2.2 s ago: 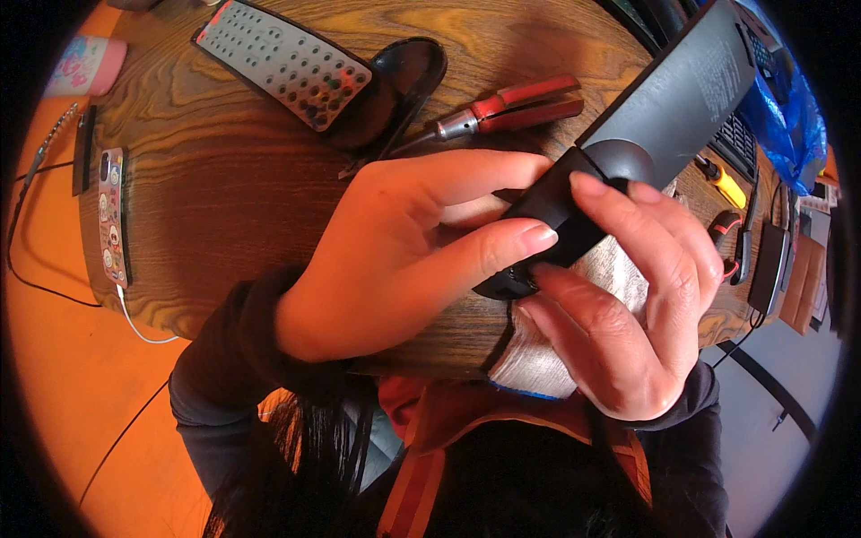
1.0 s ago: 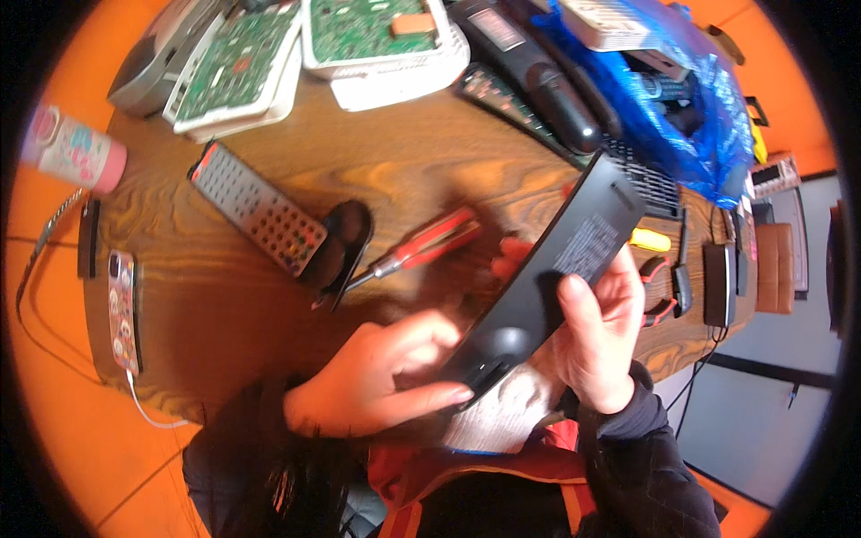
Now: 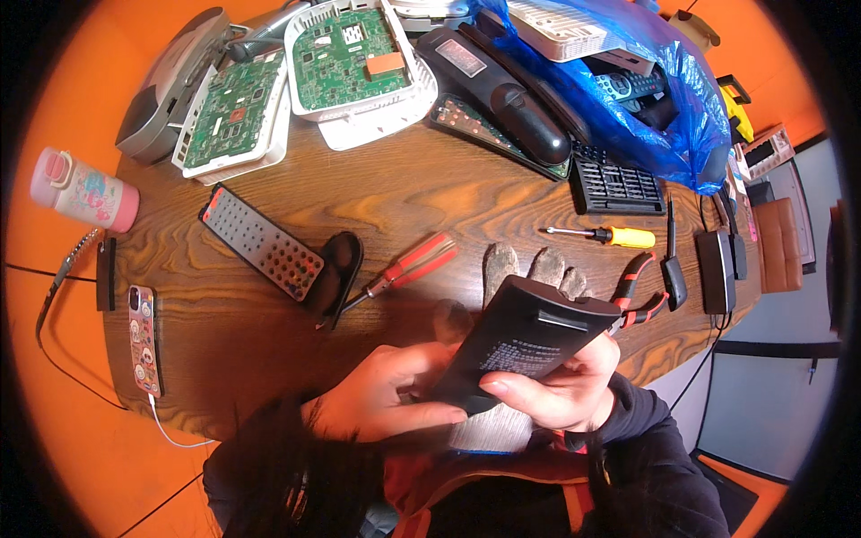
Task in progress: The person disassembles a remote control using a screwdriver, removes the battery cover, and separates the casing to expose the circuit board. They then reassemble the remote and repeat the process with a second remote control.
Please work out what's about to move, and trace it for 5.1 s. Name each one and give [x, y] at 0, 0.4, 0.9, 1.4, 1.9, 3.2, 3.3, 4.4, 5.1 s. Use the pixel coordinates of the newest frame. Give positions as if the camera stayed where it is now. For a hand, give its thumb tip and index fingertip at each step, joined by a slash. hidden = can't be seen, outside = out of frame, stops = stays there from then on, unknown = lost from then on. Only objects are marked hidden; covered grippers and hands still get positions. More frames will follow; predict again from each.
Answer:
black remote back casing with green circuit board: [518, 352] [505, 346] [489, 319] [496, 342] [466, 463] [338, 229] [345, 228] [525, 268] [535, 273]
remote front casing with gray keypad: [269, 249] [269, 249] [269, 249] [269, 249] [269, 249] [580, 226] [584, 225] [573, 255] [554, 271]
left hand: [459, 413]/[479, 363] [450, 392]/[480, 403] [452, 390]/[459, 358] [460, 398]/[478, 380] [425, 489]/[467, 469] [299, 232]/[366, 218] [305, 224]/[380, 217] [526, 276]/[526, 248] [559, 302]/[542, 271]
right hand: [479, 400]/[491, 315] [500, 359]/[474, 287] [484, 344]/[483, 282] [619, 257]/[544, 219] [367, 268]/[343, 236] [587, 235]/[558, 204] [595, 231]/[565, 202] [583, 279]/[569, 207] [547, 326]/[551, 236]

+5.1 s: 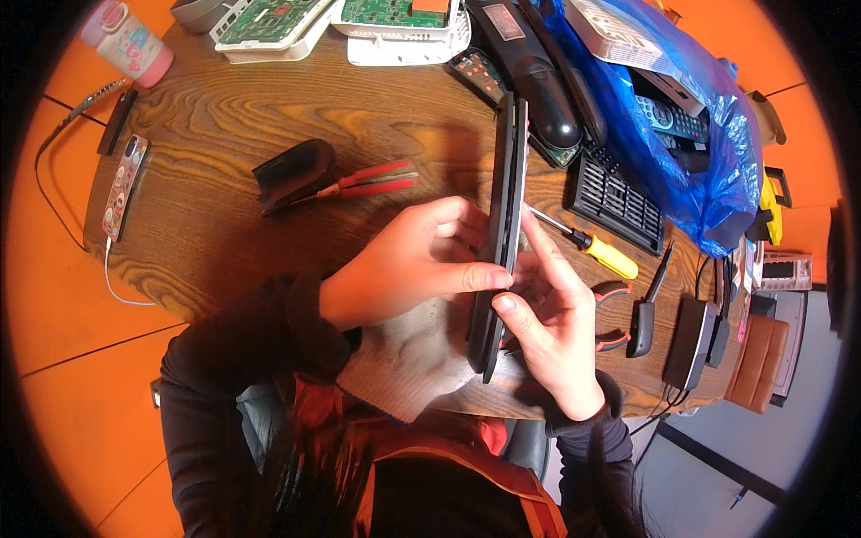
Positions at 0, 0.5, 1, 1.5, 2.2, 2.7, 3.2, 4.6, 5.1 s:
black remote back casing with green circuit board: [492, 239] [472, 232] [503, 289] [521, 313] [600, 249] [569, 220] [557, 273] [561, 267] [567, 257]
remote front casing with gray keypad: [511, 242] [500, 247] [529, 310] [544, 336] [607, 274] [573, 242] [555, 293] [540, 307] [570, 242]
left hand: [504, 277]/[504, 244] [495, 262]/[515, 232] [485, 348]/[508, 295] [480, 373]/[488, 328] [478, 310]/[492, 253] [451, 238]/[481, 173] [450, 280]/[513, 252] [487, 268]/[518, 222] [467, 272]/[515, 229]
right hand: [485, 300]/[525, 211] [529, 300]/[566, 213] [590, 272]/[611, 209] [586, 292]/[579, 273] [699, 261]/[683, 243] [669, 272]/[684, 237] [543, 291]/[569, 241] [558, 296]/[563, 277] [558, 284]/[663, 229]

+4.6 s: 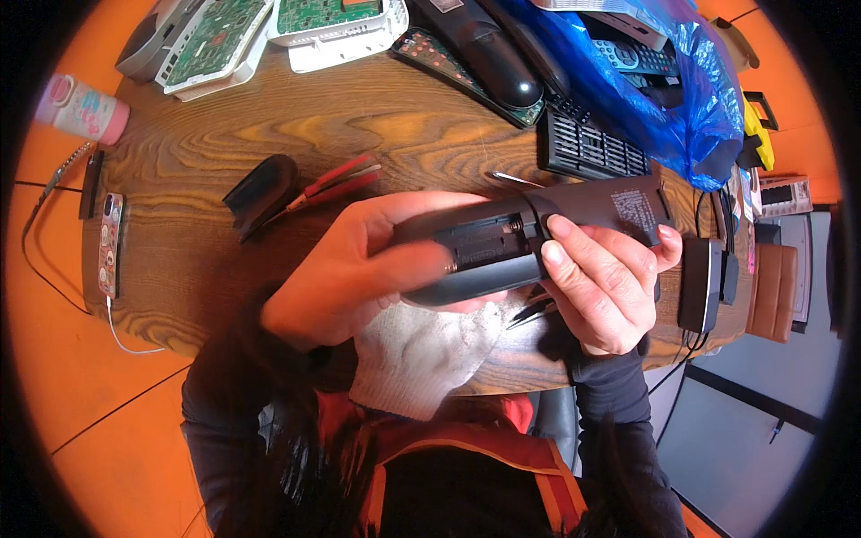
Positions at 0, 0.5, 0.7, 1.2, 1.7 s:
black remote back casing with green circuit board: [541, 231] [546, 220] [531, 243] [506, 242] [505, 245]
remote front casing with gray keypad: [525, 278] [543, 204] [530, 222] [507, 226] [511, 227]
left hand: [455, 249]/[487, 193] [445, 255]/[483, 202] [450, 266]/[498, 224] [462, 266]/[484, 225] [467, 269]/[489, 220]
right hand: [548, 261]/[546, 242] [543, 250]/[643, 171] [529, 255]/[553, 206] [516, 250]/[527, 222] [522, 248]/[535, 229]

